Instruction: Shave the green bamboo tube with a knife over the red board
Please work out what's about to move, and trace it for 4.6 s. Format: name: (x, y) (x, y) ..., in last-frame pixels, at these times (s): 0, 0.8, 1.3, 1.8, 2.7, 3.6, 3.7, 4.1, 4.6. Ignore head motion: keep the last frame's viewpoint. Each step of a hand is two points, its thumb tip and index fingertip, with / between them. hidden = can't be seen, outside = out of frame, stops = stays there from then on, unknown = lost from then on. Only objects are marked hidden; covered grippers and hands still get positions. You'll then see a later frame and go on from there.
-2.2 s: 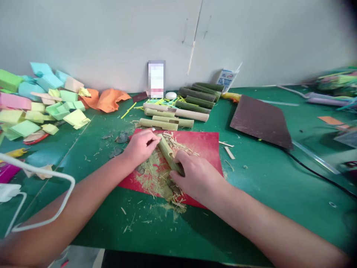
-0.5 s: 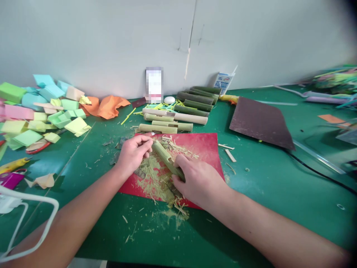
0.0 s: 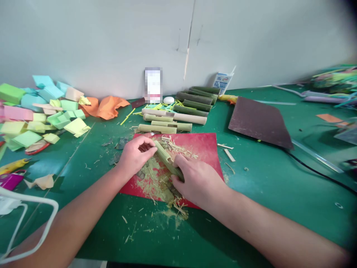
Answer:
left hand: (157, 149)/(155, 147) (157, 152)/(158, 148) (159, 153)/(159, 148) (156, 154)/(157, 148) (152, 145)/(154, 143) (158, 149)/(158, 153) (157, 148)/(155, 152) (161, 152)/(159, 157) (160, 153)/(157, 159)

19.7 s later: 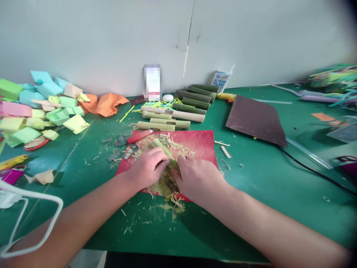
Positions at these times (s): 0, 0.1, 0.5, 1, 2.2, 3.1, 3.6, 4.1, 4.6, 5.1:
left hand: (164, 151)/(163, 156) (163, 150)/(162, 154) (164, 149)/(163, 154) (163, 148)/(161, 153) (164, 150)/(162, 154) (159, 145)/(157, 150) (160, 147)/(157, 152) (162, 151)/(160, 155) stops

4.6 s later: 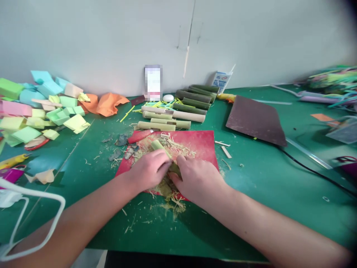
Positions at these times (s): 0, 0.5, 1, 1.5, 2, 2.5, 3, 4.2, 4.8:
left hand: (166, 154)/(163, 159) (165, 152)/(163, 157) (164, 152)/(162, 155) (160, 146)/(158, 151) (162, 150)/(161, 154) (160, 148)/(158, 152) (163, 150)/(161, 153) (163, 152)/(161, 156) (158, 147)/(157, 150)

